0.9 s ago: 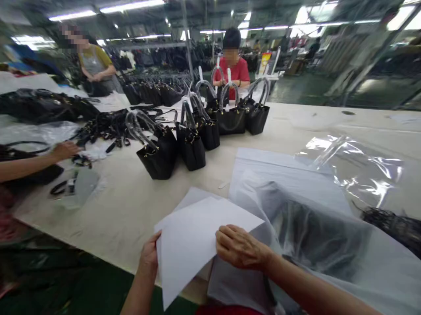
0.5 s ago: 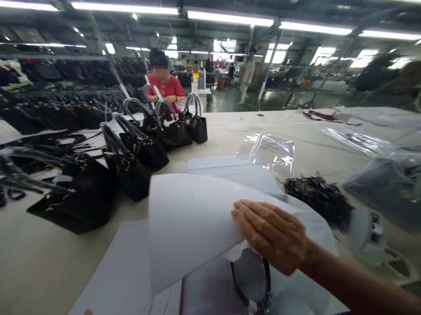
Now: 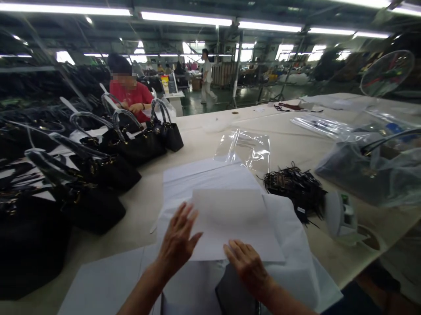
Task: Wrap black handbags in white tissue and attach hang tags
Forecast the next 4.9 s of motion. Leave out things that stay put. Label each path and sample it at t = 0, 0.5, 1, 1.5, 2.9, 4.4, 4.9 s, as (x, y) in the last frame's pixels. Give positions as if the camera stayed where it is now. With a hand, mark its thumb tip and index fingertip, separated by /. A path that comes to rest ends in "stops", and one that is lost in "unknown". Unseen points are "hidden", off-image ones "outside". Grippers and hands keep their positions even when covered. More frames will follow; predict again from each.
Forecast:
white cardboard sheet: (234, 224) (236, 205) hidden hidden (233, 191) stops
clear plastic bag: (243, 151) (243, 151) (243, 151) (232, 160) (228, 161) (225, 164) (223, 178)
left hand: (194, 231)/(196, 210) (227, 229)/(232, 200) unknown
right hand: (233, 254)/(224, 247) (246, 177)/(243, 177) (238, 162)/(236, 162) (219, 181)/(223, 179) (227, 168)/(227, 170) (262, 184)/(263, 184) (266, 207)/(266, 221)

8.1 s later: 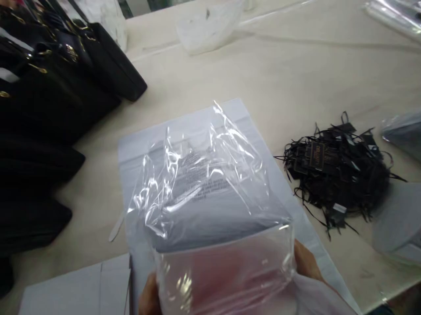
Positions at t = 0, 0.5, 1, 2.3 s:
white cardboard sheet: (225, 280) (232, 289) (227, 296) outside
tissue-wrapped black handbag: (222, 254) (229, 267) outside outside
clear plastic bag: (207, 206) (222, 219) (220, 250) outside

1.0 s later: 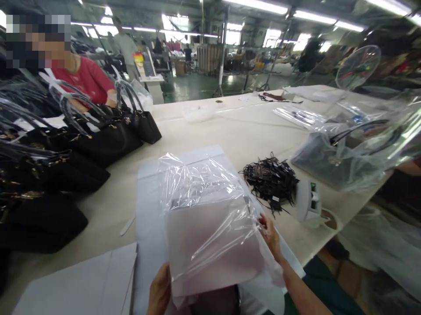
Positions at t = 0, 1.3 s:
white cardboard sheet: (212, 247) (184, 215)
tissue-wrapped black handbag: (212, 249) (189, 243)
clear plastic bag: (207, 219) (187, 220)
right hand: (258, 224)/(256, 214) (247, 240)/(252, 247)

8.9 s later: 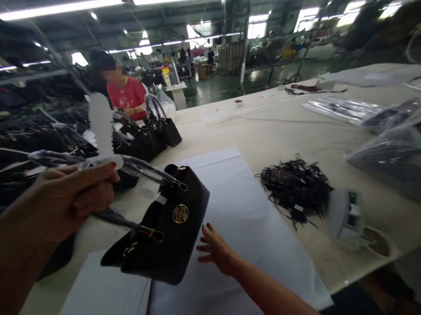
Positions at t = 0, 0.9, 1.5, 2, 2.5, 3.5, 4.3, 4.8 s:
black handbag with gold emblem: (168, 227) (220, 215) (213, 210) (213, 210) (213, 210) (213, 210) (213, 210) (217, 220)
white tissue sheet: (240, 232) (240, 232) (240, 232) (240, 232) (240, 232) (244, 294) (239, 246) (243, 256)
left hand: (114, 162)/(118, 176) (218, 180)/(210, 184) unknown
right hand: (206, 225)/(204, 225) (233, 221)/(235, 217) (374, 259)/(361, 245) (375, 259)/(374, 261) outside/(259, 299) (239, 233)/(237, 235) (218, 186)/(221, 173) (222, 191)/(227, 192)

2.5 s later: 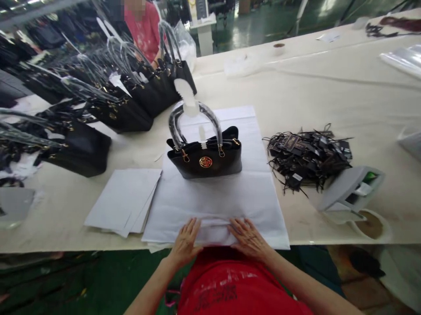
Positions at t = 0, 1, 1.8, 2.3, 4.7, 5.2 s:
black handbag with gold emblem: (206, 158) (206, 158) (206, 158) (206, 164) hidden (219, 188)
white tissue sheet: (216, 201) (211, 211) (221, 187) (222, 194) hidden (205, 149)
left hand: (198, 247)/(201, 223) (196, 169)/(199, 171) (213, 154)/(208, 136) (210, 155)/(208, 151) unknown
right hand: (232, 247)/(228, 228) (218, 173)/(217, 176) (200, 120)/(206, 107) (199, 120)/(206, 125) (218, 136)/(218, 128) (197, 127)/(206, 131)

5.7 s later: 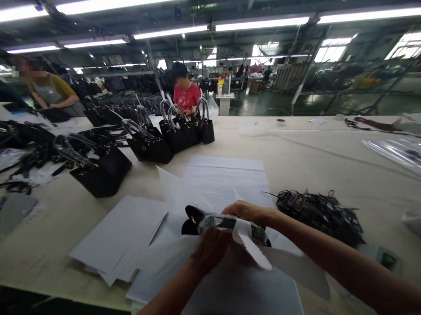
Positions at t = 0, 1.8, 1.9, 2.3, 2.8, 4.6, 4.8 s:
piece of clear tape: hidden outside outside outside (225, 236) hidden hidden
right hand: (230, 227)/(224, 227) outside outside outside (222, 234)/(221, 246) (309, 232)/(307, 235) (329, 236)/(323, 236)

